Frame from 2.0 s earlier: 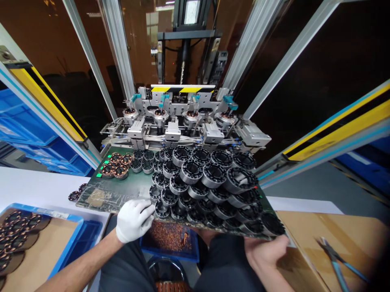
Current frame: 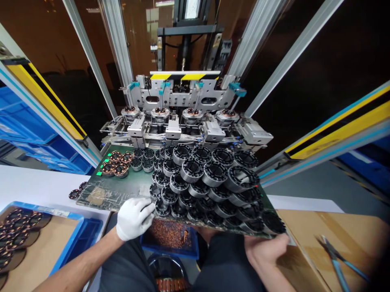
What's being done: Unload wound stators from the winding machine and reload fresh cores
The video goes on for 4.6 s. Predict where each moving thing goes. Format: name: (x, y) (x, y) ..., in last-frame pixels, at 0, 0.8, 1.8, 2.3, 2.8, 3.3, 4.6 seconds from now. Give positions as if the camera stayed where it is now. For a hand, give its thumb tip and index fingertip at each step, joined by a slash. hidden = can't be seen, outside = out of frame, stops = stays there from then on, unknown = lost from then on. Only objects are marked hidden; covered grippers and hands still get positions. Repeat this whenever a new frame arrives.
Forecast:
right hand: (277, 227)/(273, 215) (279, 228)/(275, 213) (276, 230)/(279, 221) (275, 231)/(279, 222) (276, 229)/(279, 219) stops

